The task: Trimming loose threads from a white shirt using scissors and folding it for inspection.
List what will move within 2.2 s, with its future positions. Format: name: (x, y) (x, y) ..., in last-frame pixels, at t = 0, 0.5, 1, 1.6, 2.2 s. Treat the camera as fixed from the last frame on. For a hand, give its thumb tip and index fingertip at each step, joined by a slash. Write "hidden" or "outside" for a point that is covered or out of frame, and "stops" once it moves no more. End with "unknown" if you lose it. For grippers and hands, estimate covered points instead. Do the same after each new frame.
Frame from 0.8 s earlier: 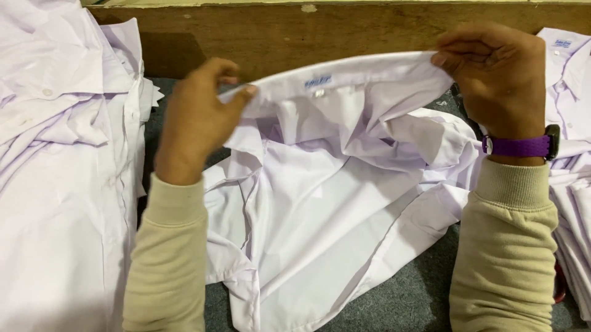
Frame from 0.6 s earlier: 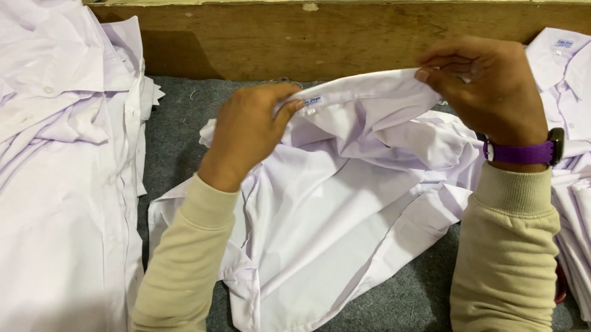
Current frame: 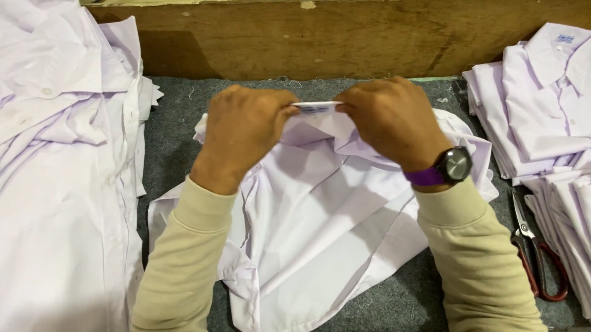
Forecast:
white collared shirt: (325, 203) (328, 185) (332, 175) (330, 175) (322, 182)
left hand: (299, 111)/(289, 113) (244, 67)/(223, 81) (237, 81)/(221, 73) (225, 65)/(218, 64) (261, 72)/(252, 75)
right hand: (339, 108)/(343, 105) (420, 63)/(425, 66) (451, 25)/(462, 36) (447, 28)/(465, 45) (374, 68)/(391, 65)

